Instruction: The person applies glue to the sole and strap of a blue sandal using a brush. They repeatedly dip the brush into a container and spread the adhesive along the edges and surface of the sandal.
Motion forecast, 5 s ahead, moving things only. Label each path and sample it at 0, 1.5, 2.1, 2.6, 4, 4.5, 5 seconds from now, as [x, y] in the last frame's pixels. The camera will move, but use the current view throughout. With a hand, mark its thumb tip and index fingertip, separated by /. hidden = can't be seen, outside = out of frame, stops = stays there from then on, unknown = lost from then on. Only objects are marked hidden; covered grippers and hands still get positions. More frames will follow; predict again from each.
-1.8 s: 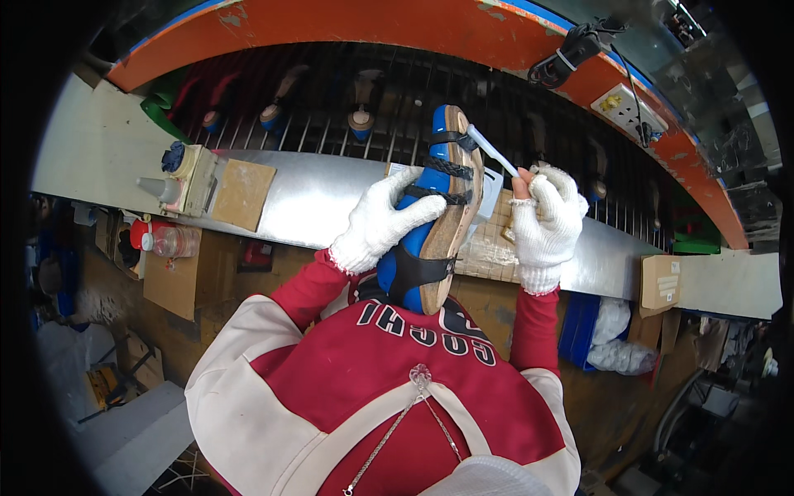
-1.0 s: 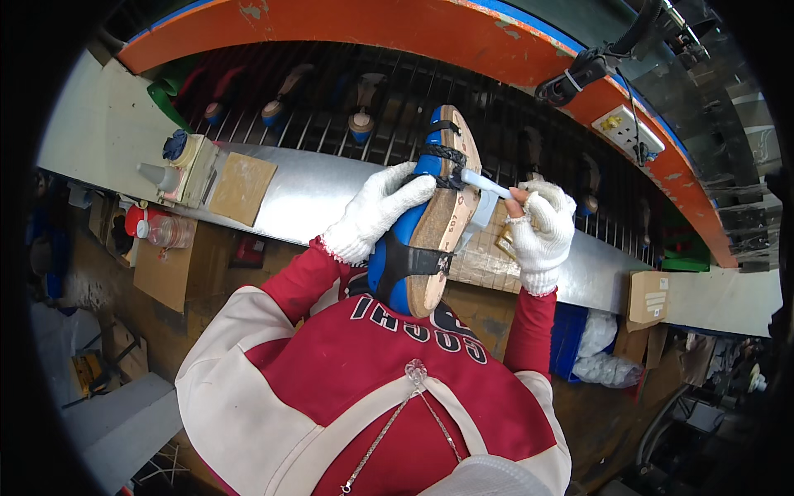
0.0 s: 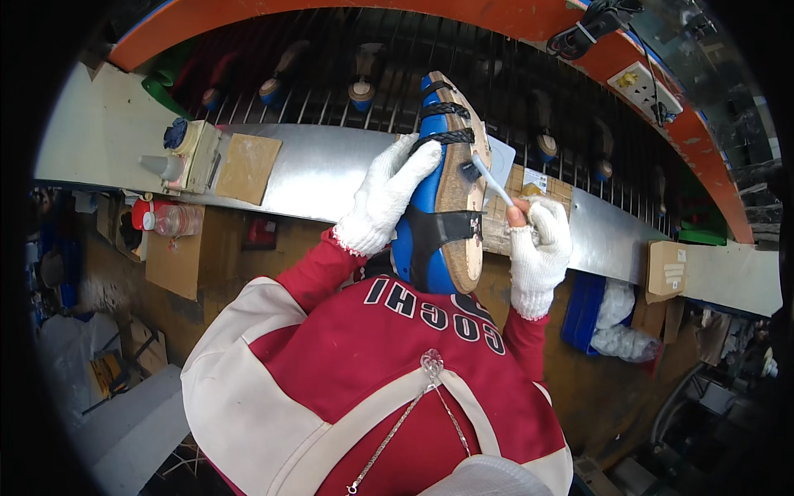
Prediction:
white glue brush: [493, 182] [463, 196] [470, 197] [502, 190] [498, 227] [505, 203] [479, 208]
black-strapped sandal on blue last: [444, 188] [417, 163] [426, 157] [448, 179] [445, 178] [453, 189] [428, 218]
left hand: [434, 147]/[439, 140] [417, 119]/[416, 108] [426, 113]/[426, 107] [436, 131]/[437, 126] [440, 130]/[437, 131] [454, 153]/[472, 163] [469, 220]/[478, 202]
right hand: [506, 213]/[514, 204] [490, 213]/[499, 203] [499, 215]/[506, 197] [520, 206]/[525, 195] [509, 245]/[517, 232] [510, 219]/[519, 205] [494, 218]/[501, 204]

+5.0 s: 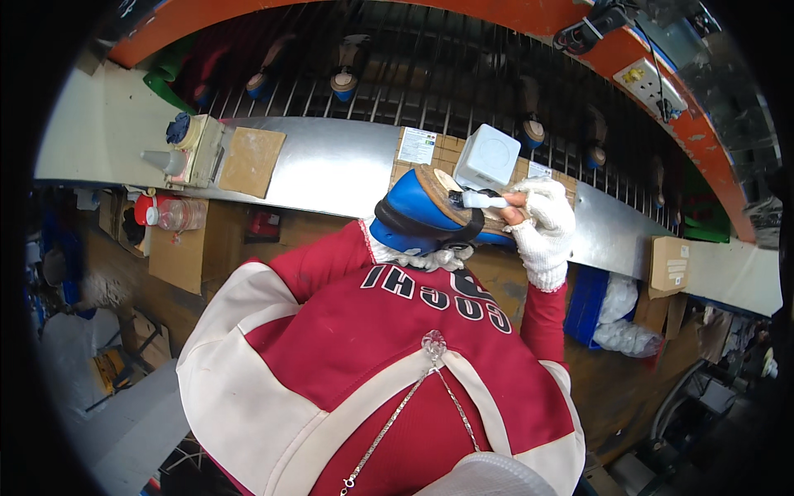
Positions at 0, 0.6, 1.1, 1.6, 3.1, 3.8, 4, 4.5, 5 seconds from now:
white glue brush: [485, 201] [481, 230] [486, 202] [494, 171] hidden [546, 152] [519, 201] [480, 207] [478, 217]
black-strapped sandal on blue last: [434, 211] [443, 162] [452, 159] [448, 162] [427, 69] stops
black-strapped sandal on blue last: [532, 126] [532, 126] [532, 126] [532, 126] [522, 131] [462, 155] [427, 174] [306, 126] [339, 141]
left hand: [475, 213]/[483, 195] [432, 116]/[444, 119] [454, 138]/[451, 115] [442, 126]/[449, 121] [396, 118]/[420, 134] [449, 153]/[468, 160] [410, 182]/[429, 166] [329, 158]/[276, 109] [376, 170]/[304, 118]
right hand: [499, 211]/[506, 198] [495, 244]/[503, 235] [506, 222]/[514, 214] [506, 191]/[511, 184] [514, 132]/[525, 121] [533, 172]/[525, 173] [518, 213]/[520, 220] [490, 219]/[495, 220] [490, 227]/[489, 225]

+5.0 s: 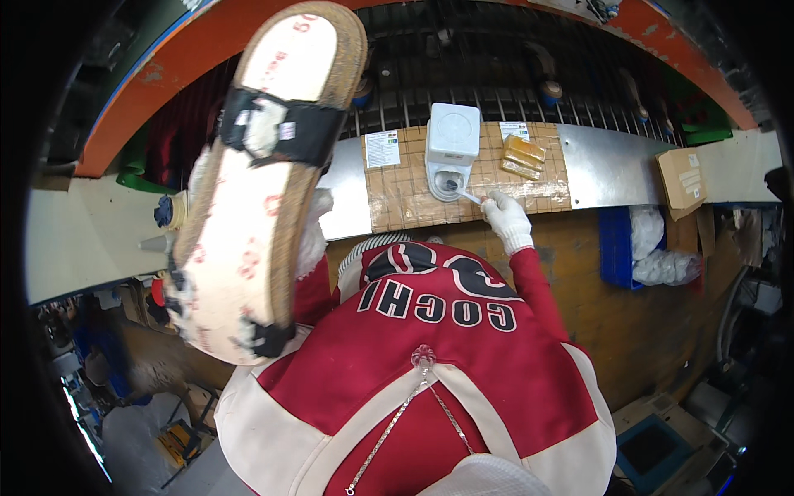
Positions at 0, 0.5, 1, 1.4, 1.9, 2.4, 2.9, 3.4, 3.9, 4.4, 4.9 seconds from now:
white glue brush: [469, 196] [501, 145] [490, 120] [511, 89] [496, 135] [503, 123] [487, 159] [489, 146] [491, 206] [480, 160] [471, 200]
black-strapped sandal on blue last: [267, 186] [407, 160] [436, 156] [436, 158] [430, 151] [432, 143] [412, 134] [403, 138] [405, 137] [396, 130] [388, 132]
left hand: [315, 197]/[237, 176] [425, 162]/[384, 123] [432, 158]/[430, 145] [425, 158]/[434, 151] [420, 151]/[433, 141] [417, 142]/[437, 139] [411, 139]/[411, 124] [416, 143]/[397, 124] [414, 138]/[401, 116] [395, 130]/[394, 112] [389, 126]/[377, 100]
right hand: [484, 202]/[484, 200] [531, 169]/[541, 161] [512, 153]/[522, 142] [538, 120]/[550, 107] [533, 152]/[545, 137] [542, 148]/[556, 135] [516, 177]/[528, 162] [505, 176]/[510, 168] [505, 232]/[504, 227] [502, 190]/[512, 179] [487, 218]/[489, 212]

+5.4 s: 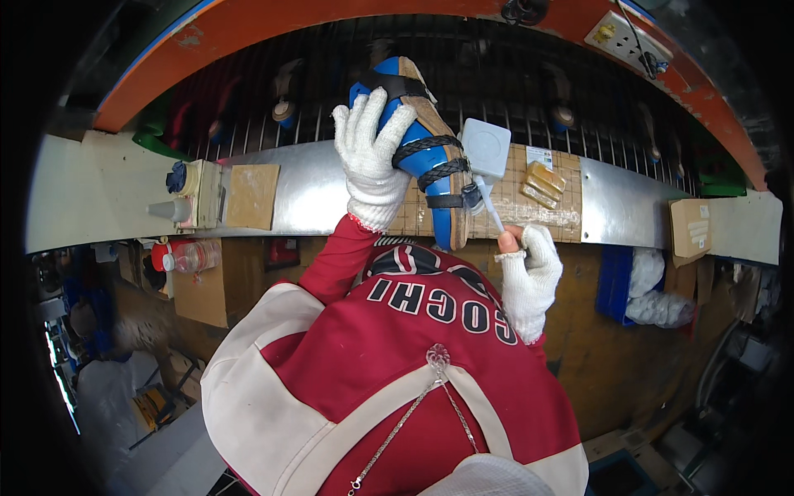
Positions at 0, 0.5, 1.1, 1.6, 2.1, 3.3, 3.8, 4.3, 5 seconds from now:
white glue brush: [490, 207] [488, 197] [501, 217] [516, 194] [519, 183] [528, 185] [502, 207] [480, 203] [518, 171]
black-strapped sandal on blue last: [422, 143] [414, 139] [436, 142] [452, 147] [478, 170] [482, 212] [413, 181] [357, 184] [441, 181]
left hand: [418, 141]/[416, 110] [408, 137]/[407, 105] [421, 141]/[422, 102] [434, 143]/[437, 106] [465, 196]/[457, 140] [465, 275]/[492, 230] [404, 225]/[436, 163] [329, 175]/[358, 174] [414, 154]/[435, 150]
right hand: [499, 236]/[504, 232] [500, 220]/[510, 213] [507, 241]/[512, 234] [521, 218]/[529, 210] [522, 205]/[534, 194] [536, 178]/[542, 160] [516, 223]/[518, 220] [494, 218]/[499, 217] [530, 202]/[539, 195]

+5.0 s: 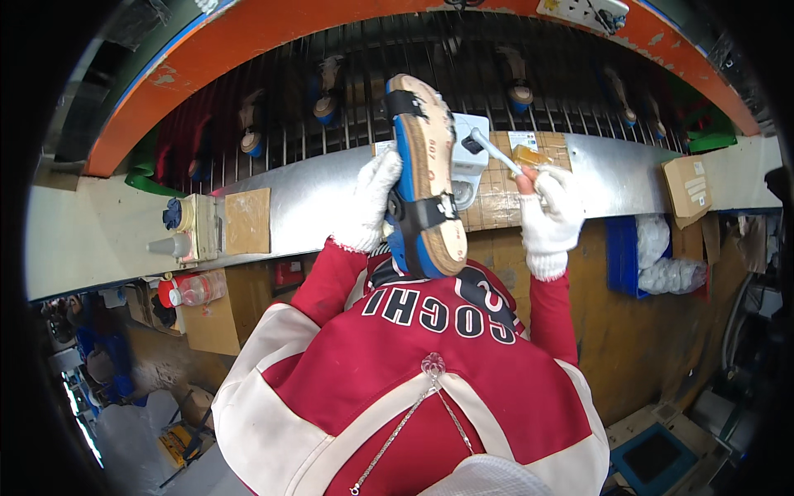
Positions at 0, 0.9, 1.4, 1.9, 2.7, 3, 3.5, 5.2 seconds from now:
white glue brush: [498, 154] [500, 119] [504, 129] [482, 145] [479, 185] [487, 201] [500, 213] [442, 203]
black-strapped sandal on blue last: [422, 176] [448, 182] [454, 178] [440, 168] [422, 149] [425, 148] [423, 164] [392, 228]
left hand: [390, 153]/[413, 147] [437, 171]/[441, 138] [421, 140]/[445, 132] [413, 145]/[426, 129] [399, 129]/[403, 110] [404, 121]/[411, 109] [401, 137]/[403, 124] [452, 219]/[456, 187]
right hand: [515, 183]/[523, 174] [527, 147]/[535, 137] [523, 160]/[532, 152] [501, 174]/[510, 164] [497, 204]/[505, 189] [506, 212]/[513, 196] [518, 227]/[522, 216] [461, 208]/[461, 192]

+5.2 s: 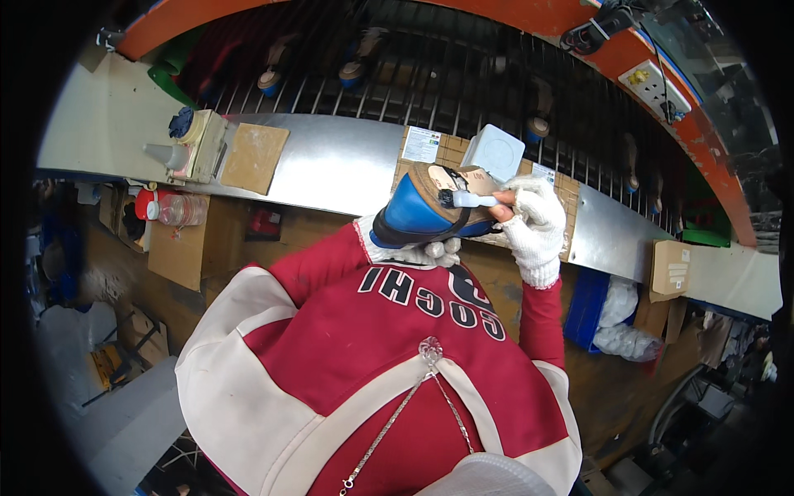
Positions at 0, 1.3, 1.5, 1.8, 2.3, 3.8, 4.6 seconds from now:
white glue brush: [475, 200] [487, 136] [524, 154] [545, 170] hidden [496, 219] [477, 199]
black-strapped sandal on blue last: [434, 205] [433, 130] [431, 113] [439, 88] [440, 102] [444, 81] [444, 81]
black-strapped sandal on blue last: [538, 123] [538, 123] [538, 123] [538, 123] [532, 123] [359, 182] [268, 134]
left hand: [485, 217]/[492, 190] [431, 139]/[441, 143] [423, 118]/[446, 129] [415, 87]/[448, 105] [410, 103]/[431, 115] [331, 185]/[349, 137] [312, 159]/[316, 129]
right hand: [490, 210]/[496, 196] [507, 163]/[513, 162] [533, 177]/[534, 178] [545, 189]/[543, 187] [538, 130]/[543, 137] [497, 228]/[503, 226] [488, 218]/[493, 213]

